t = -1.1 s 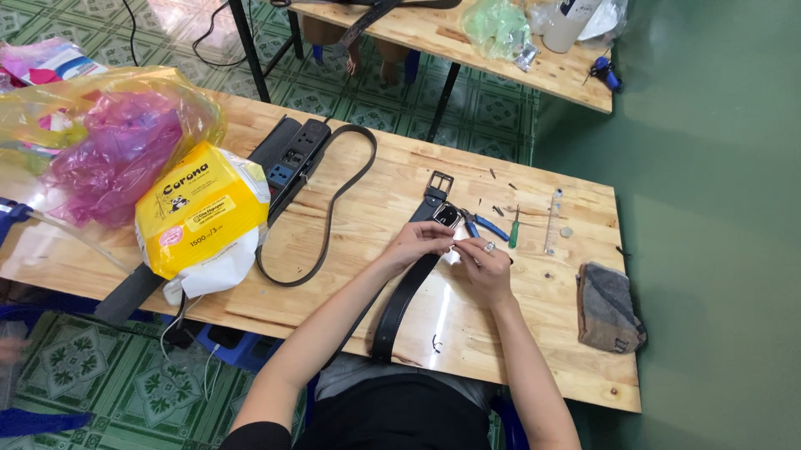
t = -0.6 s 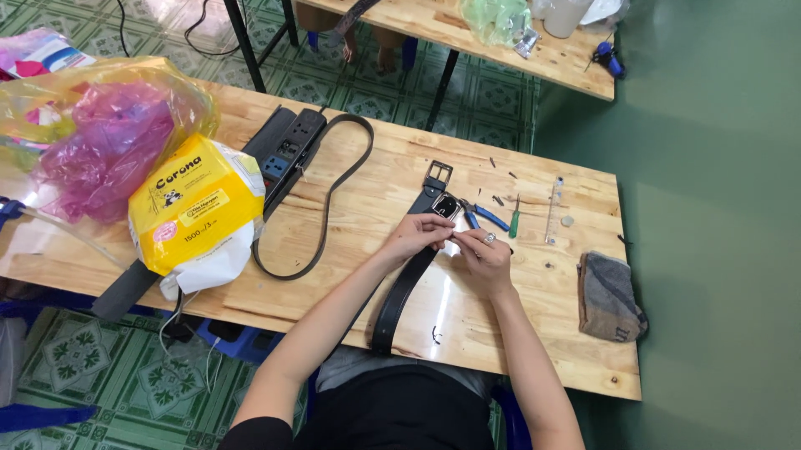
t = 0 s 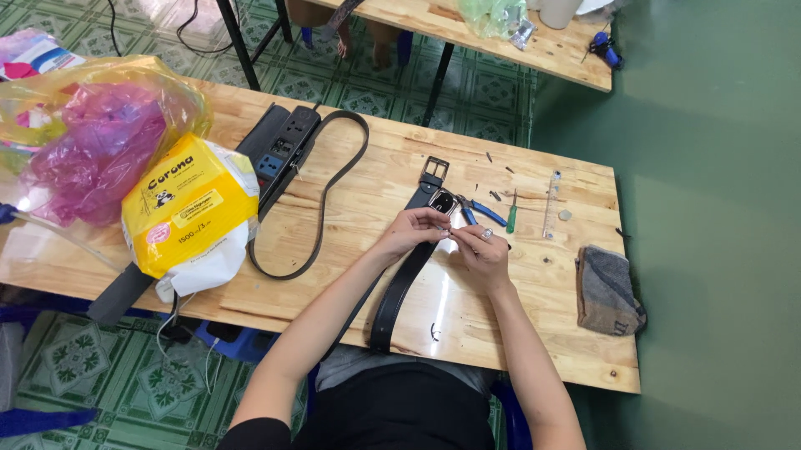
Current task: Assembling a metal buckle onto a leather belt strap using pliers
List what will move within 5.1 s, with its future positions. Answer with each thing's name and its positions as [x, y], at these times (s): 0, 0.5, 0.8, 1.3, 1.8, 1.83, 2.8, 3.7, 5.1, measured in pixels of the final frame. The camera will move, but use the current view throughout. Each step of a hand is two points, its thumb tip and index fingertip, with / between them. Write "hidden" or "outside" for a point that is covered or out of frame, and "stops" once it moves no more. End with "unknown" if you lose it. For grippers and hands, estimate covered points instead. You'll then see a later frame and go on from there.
right hand: [453, 232]/[449, 231] [452, 231]/[449, 231] [453, 231]/[450, 231] [452, 232]/[449, 232] [453, 231]/[451, 231] [453, 231]/[451, 231] [452, 232]/[450, 232] [454, 231]/[450, 230] [483, 218]/[483, 216]

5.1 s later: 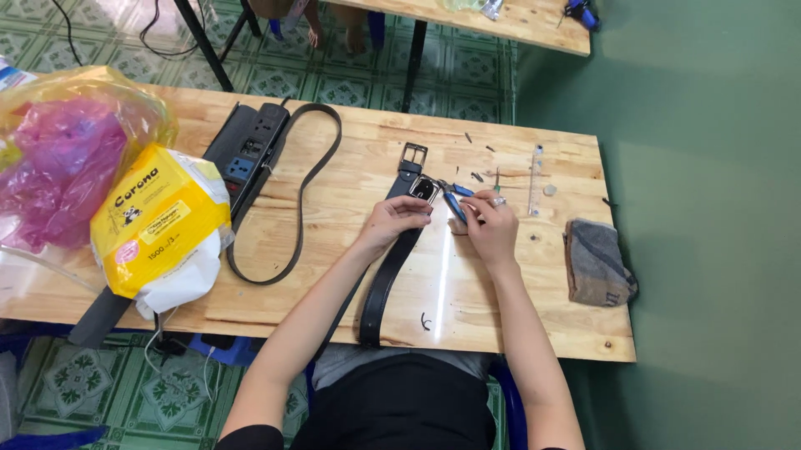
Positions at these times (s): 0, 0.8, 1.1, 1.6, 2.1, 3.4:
left hand: [431, 221]/[427, 201] [428, 229]/[424, 208] [426, 227]/[422, 205] [425, 230]/[415, 204] [414, 225]/[411, 207] [233, 384]/[233, 391]
right hand: [462, 202]/[463, 201] [467, 205]/[467, 202] [466, 206]/[465, 202] [439, 208]/[437, 200] [429, 217]/[428, 206] [423, 233]/[414, 224]

